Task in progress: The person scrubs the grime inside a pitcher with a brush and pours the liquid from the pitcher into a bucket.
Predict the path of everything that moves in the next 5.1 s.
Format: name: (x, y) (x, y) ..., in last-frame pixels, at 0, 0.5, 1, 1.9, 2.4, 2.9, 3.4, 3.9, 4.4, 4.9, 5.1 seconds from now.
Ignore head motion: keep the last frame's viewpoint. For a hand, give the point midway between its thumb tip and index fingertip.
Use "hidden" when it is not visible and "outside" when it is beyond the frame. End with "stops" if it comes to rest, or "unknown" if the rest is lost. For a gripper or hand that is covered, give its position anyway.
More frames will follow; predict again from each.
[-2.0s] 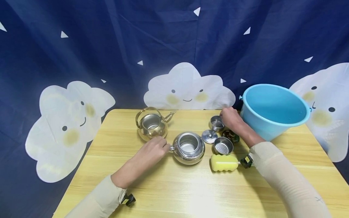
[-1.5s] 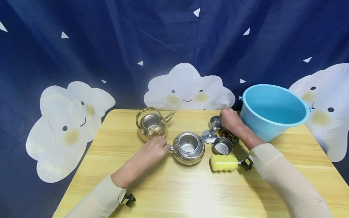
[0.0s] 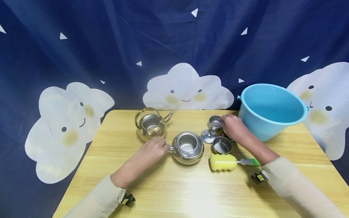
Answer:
yellow sponge brush with green handle: (240, 162) (240, 162) (240, 162) (240, 162) (240, 162) (240, 162) (241, 162) (241, 163) (241, 160) (240, 154) (238, 151)
right hand: (222, 123) (222, 127) (226, 135) (235, 149) (242, 156) (244, 164) (244, 165) (245, 166) (246, 163) (245, 158) (243, 154)

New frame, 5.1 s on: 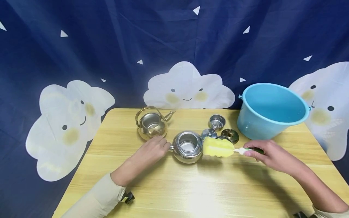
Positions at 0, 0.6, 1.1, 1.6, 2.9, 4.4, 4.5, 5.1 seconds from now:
yellow sponge brush with green handle: (239, 151) (231, 138) (220, 135) (213, 134) (208, 140) (206, 128) stops
right hand: (244, 154) (234, 140) (221, 136) (221, 135) (207, 143) (209, 126) stops

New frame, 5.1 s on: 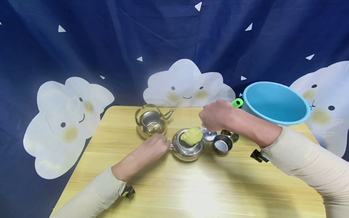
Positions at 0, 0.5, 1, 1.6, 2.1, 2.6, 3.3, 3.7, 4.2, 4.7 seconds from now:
yellow sponge brush with green handle: (207, 126) (207, 129) (210, 130) (210, 130) (211, 129) (214, 125) (225, 128) (234, 136) (242, 147) (242, 158)
right hand: (208, 126) (207, 131) (211, 133) (214, 132) (216, 129) (217, 128) (229, 132) (238, 139) (246, 150) (245, 161)

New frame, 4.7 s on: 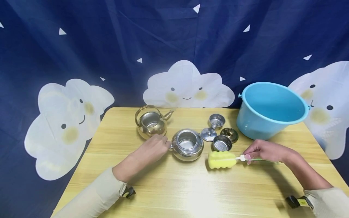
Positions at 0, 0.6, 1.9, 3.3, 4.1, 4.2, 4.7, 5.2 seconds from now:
silver metal teapot: (188, 145) (187, 145) (187, 145) (187, 145) (187, 145) (187, 145) (187, 145) (190, 136)
right hand: (245, 160) (242, 165) (233, 145) (199, 136) (200, 140) (200, 140) (201, 139) (207, 135)

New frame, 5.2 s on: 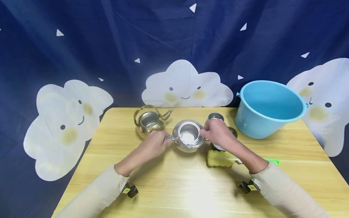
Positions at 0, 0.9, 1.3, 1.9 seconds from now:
silver metal teapot: (189, 136) (209, 108) (221, 95) hidden
left hand: (169, 142) (187, 107) (197, 95) unknown
right hand: (205, 134) (227, 109) (240, 98) unknown

